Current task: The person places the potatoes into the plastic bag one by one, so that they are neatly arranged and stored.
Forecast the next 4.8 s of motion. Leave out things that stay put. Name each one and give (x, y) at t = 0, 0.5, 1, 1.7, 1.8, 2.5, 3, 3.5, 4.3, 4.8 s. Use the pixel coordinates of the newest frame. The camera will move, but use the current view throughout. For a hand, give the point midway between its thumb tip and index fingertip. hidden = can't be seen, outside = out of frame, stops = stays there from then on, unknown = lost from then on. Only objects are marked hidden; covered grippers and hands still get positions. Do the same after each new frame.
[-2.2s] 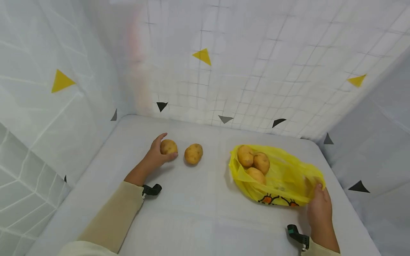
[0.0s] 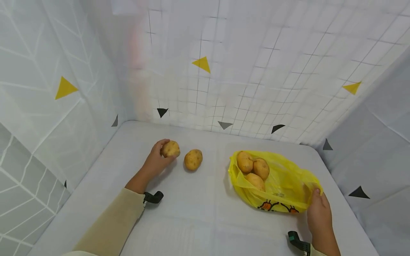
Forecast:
yellow potato: (170, 149) (182, 147) (203, 150) (233, 152) (239, 152) (257, 159) (273, 171) (276, 175) (274, 182) (277, 187)
left hand: (177, 147) (189, 145) (209, 148) (240, 151) (245, 151) (266, 158) (282, 172) (285, 175) (284, 182) (288, 187)

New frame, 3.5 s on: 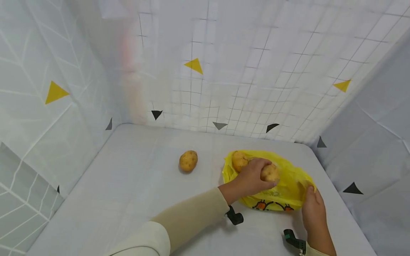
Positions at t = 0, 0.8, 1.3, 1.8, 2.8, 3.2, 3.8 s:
yellow potato: (270, 174) (268, 180) (271, 186) (272, 189) (270, 190) (270, 188) (267, 186)
left hand: (279, 173) (279, 181) (283, 186) (282, 190) (281, 192) (281, 187) (251, 155)

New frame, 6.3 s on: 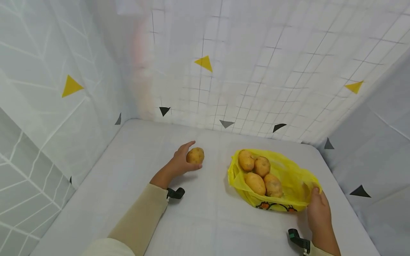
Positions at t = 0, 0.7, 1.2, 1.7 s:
yellow potato with dark spots: (195, 157) (196, 157) (198, 155) (215, 156)
left hand: (202, 154) (203, 158) (205, 156) (221, 155)

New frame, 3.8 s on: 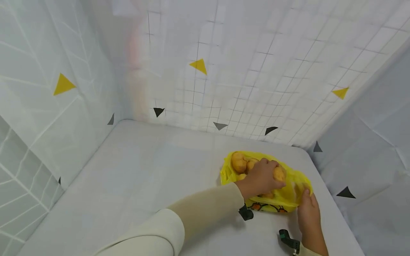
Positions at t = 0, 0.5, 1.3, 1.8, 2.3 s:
yellow potato with dark spots: (277, 174) (279, 177) (281, 182) hidden hidden
left hand: (287, 176) (288, 179) (290, 184) (287, 185) (284, 183)

